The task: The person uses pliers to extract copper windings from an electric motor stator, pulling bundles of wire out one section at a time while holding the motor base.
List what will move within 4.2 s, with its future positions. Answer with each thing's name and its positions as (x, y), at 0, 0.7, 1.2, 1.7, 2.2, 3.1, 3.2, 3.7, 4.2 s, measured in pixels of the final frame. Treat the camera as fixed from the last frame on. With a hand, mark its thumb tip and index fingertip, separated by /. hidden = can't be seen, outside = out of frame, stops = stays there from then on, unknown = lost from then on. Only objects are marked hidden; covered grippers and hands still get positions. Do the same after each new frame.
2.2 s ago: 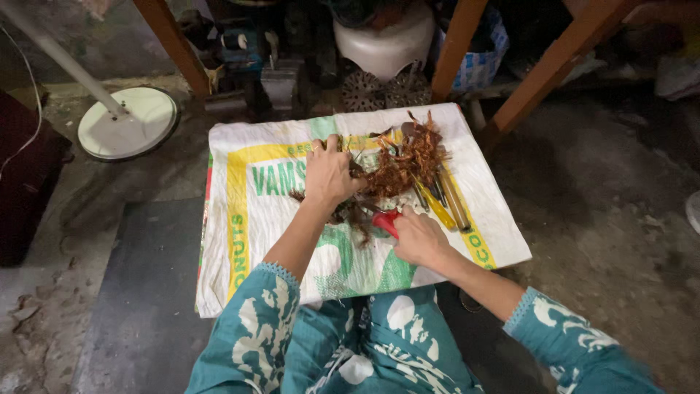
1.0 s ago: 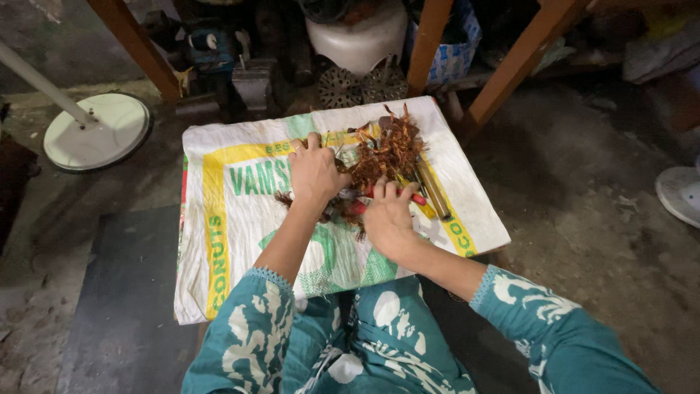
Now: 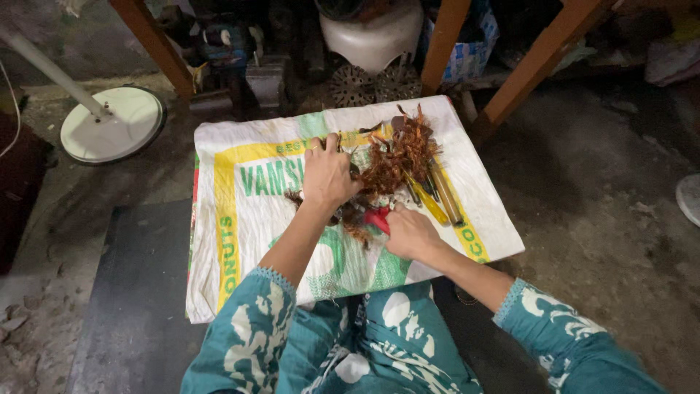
red-handled pliers: (378, 218) (406, 182) (398, 200) (379, 214) (378, 213) (391, 225) (398, 223) (421, 208) (410, 185)
copper wire bundle: (354, 224) (378, 187) hidden hidden hidden hidden hidden hidden hidden
copper wire bundle: hidden hidden hidden hidden (357, 204) (360, 204) (366, 202) (383, 192) (380, 183)
right hand: (377, 241)/(397, 230) (416, 199)/(419, 191) (415, 232)/(413, 210) (385, 243)/(393, 227) (394, 237)/(394, 230) (408, 242)/(408, 238) (414, 238)/(415, 238) (438, 228)/(437, 231) (429, 208)/(427, 198)

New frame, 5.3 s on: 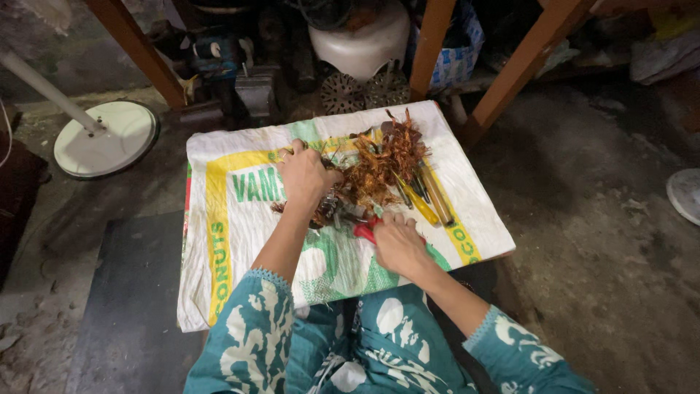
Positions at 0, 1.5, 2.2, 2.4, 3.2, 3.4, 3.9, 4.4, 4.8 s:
red-handled pliers: (370, 230) (391, 229) stops
round motor stator: (315, 195) (319, 196) (321, 196) (321, 196) (324, 199) (328, 202) (324, 202) (324, 196) (328, 179)
left hand: (338, 179)/(315, 165) (339, 186)/(321, 166) (334, 164)/(325, 164) (336, 167)/(329, 164) (337, 174)/(298, 144) (347, 218)/(278, 174) (329, 222)/(256, 204) (323, 212)/(256, 185) (323, 182)/(256, 142)
right hand: (381, 246)/(383, 235) (378, 189)/(382, 194) (379, 193)/(383, 185) (373, 194)/(385, 180) (359, 209)/(355, 171) (350, 200)/(358, 171) (361, 194)/(368, 165) (360, 197)/(371, 165) (354, 190)/(378, 160)

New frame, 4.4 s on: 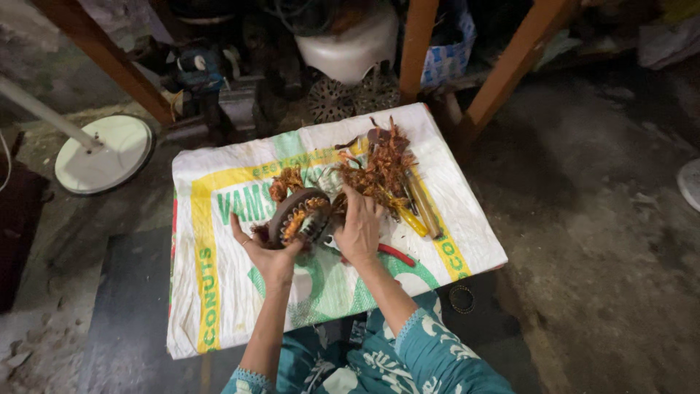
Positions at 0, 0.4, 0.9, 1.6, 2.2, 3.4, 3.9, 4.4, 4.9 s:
round motor stator: (300, 219) (300, 204) (295, 195) (291, 207) (294, 203) (304, 203) (302, 206) stops
thin copper wire strand: hidden hidden hidden hidden hidden hidden hidden (348, 213) (366, 202)
left hand: (299, 236)/(229, 212) (295, 208)/(224, 171) (296, 192)/(235, 146) (301, 211)/(283, 176) (312, 199)/(297, 170) (332, 194)/(305, 168) (329, 193)/(303, 169) stops
right hand: (338, 217)/(347, 186) (332, 210)/(354, 181) (335, 222)/(360, 180) (339, 223)/(354, 182) (333, 220)/(349, 189) (307, 237)/(319, 226) (315, 236)/(318, 226) (364, 215)/(366, 220) (366, 209)/(374, 213)

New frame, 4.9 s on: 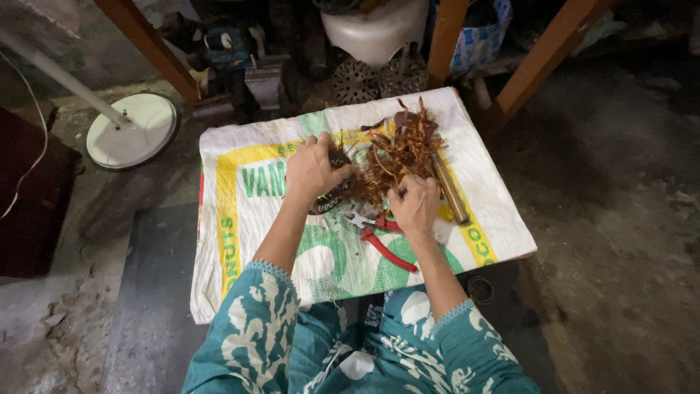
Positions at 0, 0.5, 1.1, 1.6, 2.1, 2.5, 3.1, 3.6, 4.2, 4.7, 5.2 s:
red-handled pliers: (380, 233) (380, 233) (380, 233) (380, 233) (386, 234) (381, 230) (380, 223) (387, 205) (380, 193) (382, 186) (383, 187)
tangled copper wire clump: hidden hidden hidden hidden hidden hidden hidden hidden (350, 191) (350, 196) (370, 208)
thin copper wire strand: (394, 181) (399, 193) (399, 193) (399, 193) (399, 193) (399, 193) hidden hidden hidden hidden hidden
right hand: (392, 188)/(400, 193) (322, 233)/(342, 229) (327, 217)/(335, 227) (367, 186)/(370, 193) (364, 241)/(375, 211) (364, 246)/(378, 226) (388, 240)/(387, 226) (394, 230)/(391, 218) (382, 215)/(381, 195) (370, 205)/(370, 192) (391, 200)/(400, 195)

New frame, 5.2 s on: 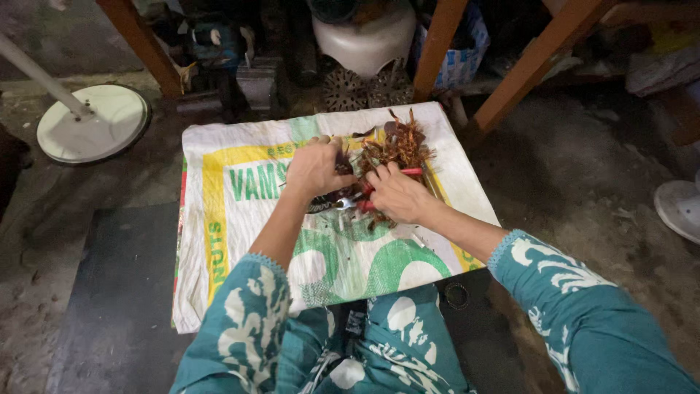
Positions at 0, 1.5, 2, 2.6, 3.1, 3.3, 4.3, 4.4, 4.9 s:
red-handled pliers: (374, 194) (393, 172) (395, 175) (395, 178) (375, 231) (359, 240) (379, 224) (377, 225) (372, 223)
round motor stator: (325, 181) (328, 174) (332, 176) (329, 182) (298, 188) (304, 194) (320, 192) (321, 191) (327, 192)
tangled copper wire clump: (367, 210) (374, 181) (376, 180) (374, 182) (372, 183) (372, 183) hidden hidden hidden
left hand: (352, 181)/(336, 154) (354, 178)/(334, 153) (349, 176)/(337, 154) (326, 197)/(327, 150) (309, 181)/(292, 141) (323, 189)/(299, 147) (344, 185)/(330, 168) (342, 184)/(329, 169) (350, 188)/(345, 163)
right hand: (386, 205)/(394, 201) (403, 187)/(406, 181) (403, 198)/(407, 185) (402, 198)/(407, 187) (380, 248)/(388, 230) (358, 267)/(369, 243) (379, 245)/(390, 236) (375, 244)/(385, 232) (385, 239)/(380, 226)

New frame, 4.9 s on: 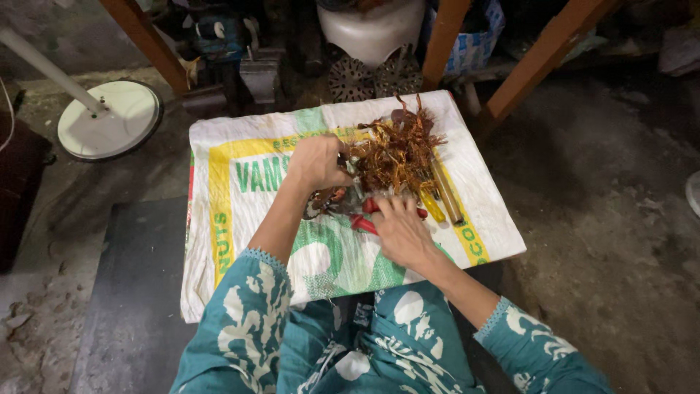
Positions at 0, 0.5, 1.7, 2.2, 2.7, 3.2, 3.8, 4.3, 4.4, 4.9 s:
red-handled pliers: (373, 216) (365, 211) (359, 205) (362, 207) (396, 212) (404, 202) (370, 217) (360, 212) (358, 212) (369, 219)
left hand: (349, 181)/(343, 156) (348, 179)/(342, 156) (344, 180)/(331, 163) (342, 184)/(338, 169) (333, 187)/(338, 160) (341, 186)/(345, 162) (341, 182)/(334, 164) (342, 182)/(342, 162) (340, 182)/(342, 162) (337, 185)/(335, 167)
right hand: (385, 232)/(380, 219) (375, 230)/(374, 220) (367, 227)/(372, 219) (379, 223)/(374, 217) (407, 229)/(389, 217) (419, 214)/(417, 210) (383, 230)/(382, 213) (362, 227)/(368, 221) (360, 226)/(368, 220) (370, 227)/(376, 224)

